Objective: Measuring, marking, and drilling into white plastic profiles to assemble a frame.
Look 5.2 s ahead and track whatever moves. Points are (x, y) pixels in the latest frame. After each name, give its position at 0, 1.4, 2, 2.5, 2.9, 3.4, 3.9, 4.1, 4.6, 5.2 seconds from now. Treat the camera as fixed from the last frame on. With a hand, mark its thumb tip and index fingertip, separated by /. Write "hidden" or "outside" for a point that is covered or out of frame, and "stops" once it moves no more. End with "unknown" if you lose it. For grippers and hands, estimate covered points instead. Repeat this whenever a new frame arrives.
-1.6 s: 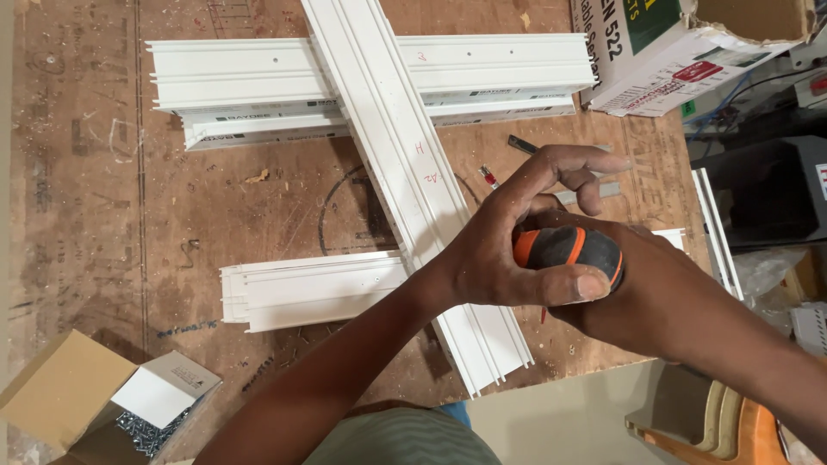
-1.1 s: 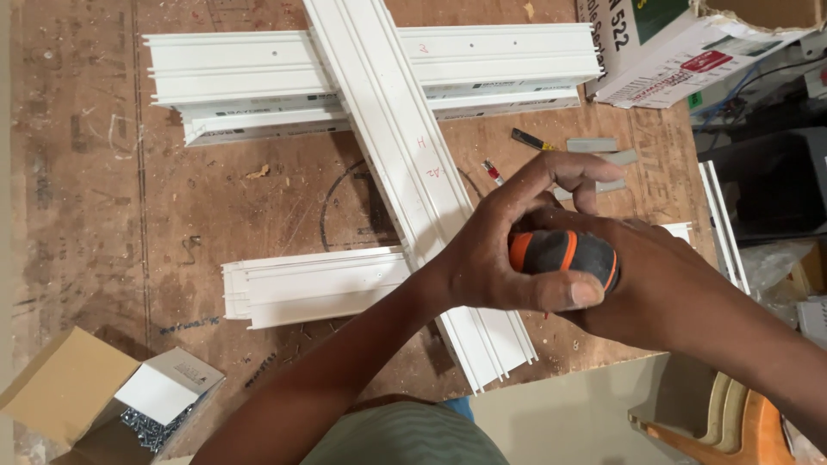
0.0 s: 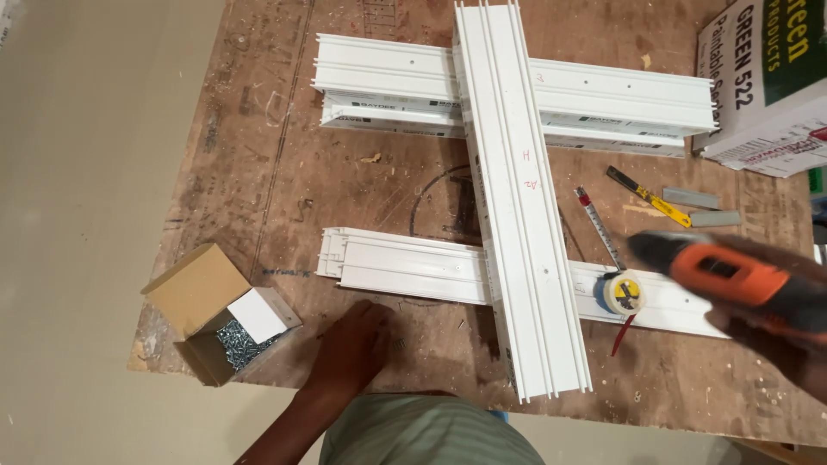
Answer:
orange and black cordless drill: (737, 282) (715, 338) (681, 293) (667, 256) (649, 226) (648, 221) (663, 189) (674, 196) (670, 195) (661, 191)
left hand: (383, 332)/(387, 319) (441, 299)/(439, 292) (532, 233)/(548, 207) (518, 236)/(548, 203) (505, 240)/(542, 184) (506, 239)/(541, 180) (644, 174)/(664, 109) (709, 165)/(724, 161) (699, 163)/(721, 171) (682, 160)/(708, 163)
right hand: (704, 306)/(716, 269) (690, 344)/(686, 294) (635, 326)/(642, 259) (630, 297)/(628, 227) (620, 270)/(608, 217) (610, 259)/(608, 207) (610, 243)/(604, 212) (613, 249)/(623, 231) (606, 243)/(618, 225) (606, 237)/(619, 216)

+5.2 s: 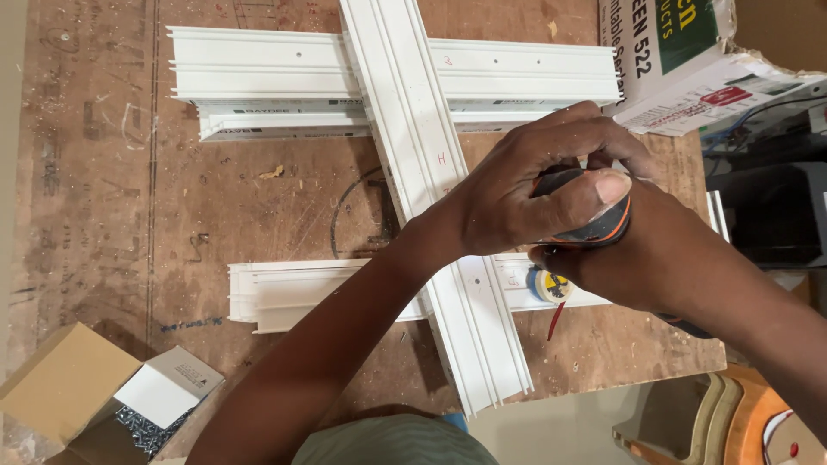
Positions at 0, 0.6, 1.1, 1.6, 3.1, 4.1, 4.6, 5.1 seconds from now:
orange and black cordless drill: (584, 211) (582, 207) (577, 207) (576, 205) (566, 204) (651, 236) (616, 262) (616, 269)
left hand: (606, 195)/(629, 180) (603, 188)/(627, 172) (602, 182)/(622, 170) (589, 186)/(616, 172) (575, 195)/(604, 169) (387, 356)/(365, 304) (477, 363)/(402, 304) (493, 354)/(400, 299)
right hand: (533, 257)/(544, 228) (534, 257)/(541, 225) (533, 256)/(542, 225) (538, 258)/(543, 224) (533, 258)/(539, 214) (631, 281)/(641, 204) (605, 294)/(643, 239) (606, 300)/(643, 245)

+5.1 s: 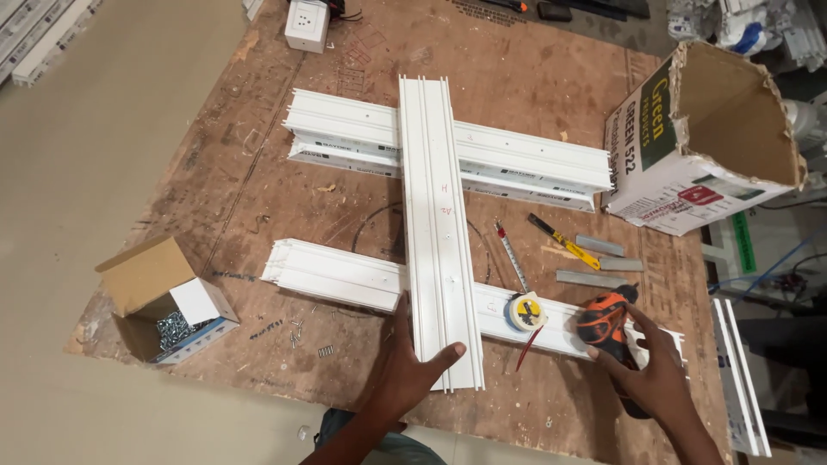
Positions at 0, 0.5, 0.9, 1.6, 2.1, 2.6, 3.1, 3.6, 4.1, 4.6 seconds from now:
orange and black cordless drill: (610, 331) (618, 313) (627, 324) stops
white plastic profile: (437, 222) (442, 219) (441, 221) (491, 238) (466, 228) (425, 243) (427, 237) (430, 242) (429, 236) (431, 233)
grey metal strip: (600, 245) (600, 245) (600, 245) (600, 245) (600, 245) (600, 245) (600, 245) (561, 317) (527, 382) (496, 440)
left hand: (462, 347)/(399, 295) (469, 351)/(403, 293) (468, 361)/(411, 289) (487, 389)/(453, 317) (447, 345)/(453, 334) (426, 335)/(401, 328) (438, 333)/(399, 289) (445, 331)/(402, 299) (449, 330)/(408, 290) (449, 338)/(419, 294)
right hand: (596, 356)/(634, 308) (582, 338)/(602, 313) (485, 353)/(486, 336) (481, 355)/(536, 313) (450, 383)/(489, 316) (455, 385)/(471, 337) (639, 264)/(637, 244) (580, 260)/(573, 234) (629, 290)/(632, 278) outside

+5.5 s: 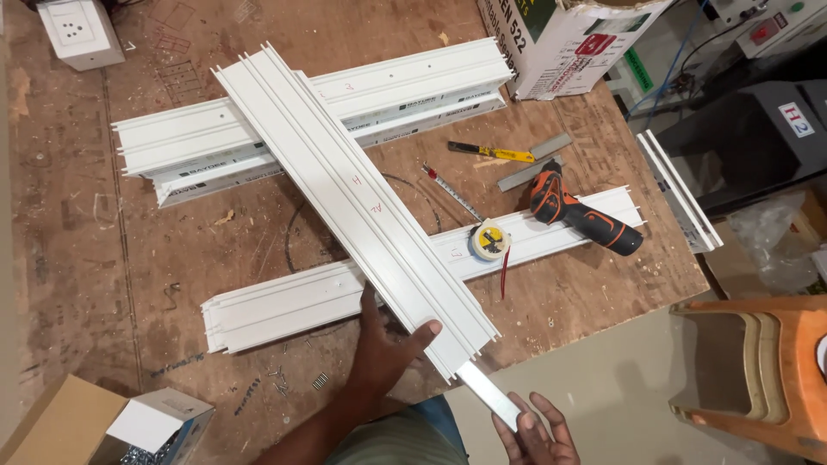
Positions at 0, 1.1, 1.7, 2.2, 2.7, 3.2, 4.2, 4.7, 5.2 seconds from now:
white plastic profile: (355, 212) (356, 206) (362, 206) (361, 207) (375, 209) (372, 215) (353, 200) stops
tape measure: (488, 240) (488, 240) (488, 240) (488, 240) (488, 240) (512, 249) outside (548, 464) (530, 435)
grey metal strip: (488, 394) (462, 370) hidden hidden hidden hidden hidden hidden hidden
left hand: (434, 325)/(376, 276) (433, 324)/(380, 272) (436, 324)/(378, 274) (435, 325)/(374, 277) (436, 323)/(372, 276) (358, 226)/(313, 197) (342, 216)/(306, 190) stops
right hand: (528, 418)/(531, 403) (474, 378)/(472, 362) (463, 368)/(471, 355) (461, 365)/(466, 349) (518, 280)/(540, 258) (495, 261)/(516, 227) outside/(551, 454) (548, 456)/(541, 441) (525, 419)/(515, 407)

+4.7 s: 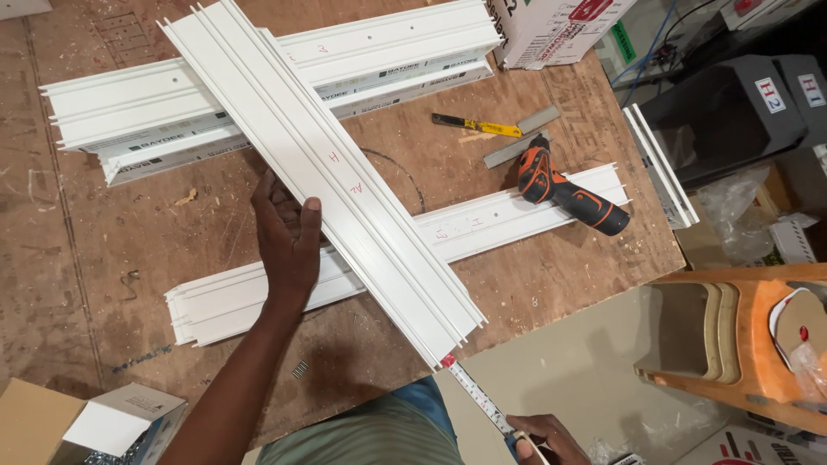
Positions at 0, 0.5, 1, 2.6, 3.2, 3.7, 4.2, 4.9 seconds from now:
white plastic profile: (328, 181) (327, 183) (335, 182) (346, 196) stops
tape measure: (522, 446) (506, 420) (474, 389) (475, 388) (511, 406) (537, 418) (475, 392) (472, 390)
left hand: (316, 201)/(271, 171) (315, 201)/(269, 170) (325, 203)/(274, 168) (299, 230)/(255, 193) (238, 407)/(234, 392) (256, 390)/(258, 377) stops
right hand: (523, 438)/(516, 422) (502, 406)/(493, 393) (488, 380)/(474, 370) (487, 366)/(494, 356) unknown

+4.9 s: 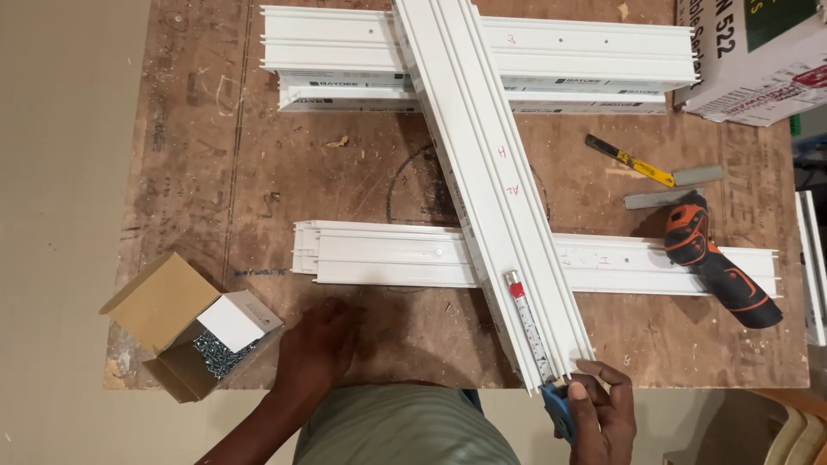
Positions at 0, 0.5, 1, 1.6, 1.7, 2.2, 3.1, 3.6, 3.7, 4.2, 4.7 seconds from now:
orange and black cordless drill: (717, 266) (717, 266) (717, 266) (717, 266) (717, 266) (717, 266) (717, 266) (717, 266) (717, 266) (700, 240) (752, 227)
tape measure: (561, 408) (568, 405) (565, 403) (568, 396) (568, 395) (567, 393) (652, 339) (606, 259) stops
left hand: (353, 330)/(360, 316) (365, 328)/(369, 313) (455, 287)/(459, 279) (511, 264)/(529, 214) (508, 266)/(527, 213) (509, 264)/(529, 212) (508, 270)/(535, 224) (510, 280)/(529, 227) stops
right hand: (575, 384)/(587, 365) (580, 386)/(591, 365) (579, 383)/(590, 364) (579, 383)/(590, 364) (580, 384)/(590, 365) (579, 379)/(587, 361) (660, 336)/(705, 327) (593, 262)/(632, 232) (647, 258)/(672, 236) (691, 275)/(713, 210) (722, 245)/(767, 204)

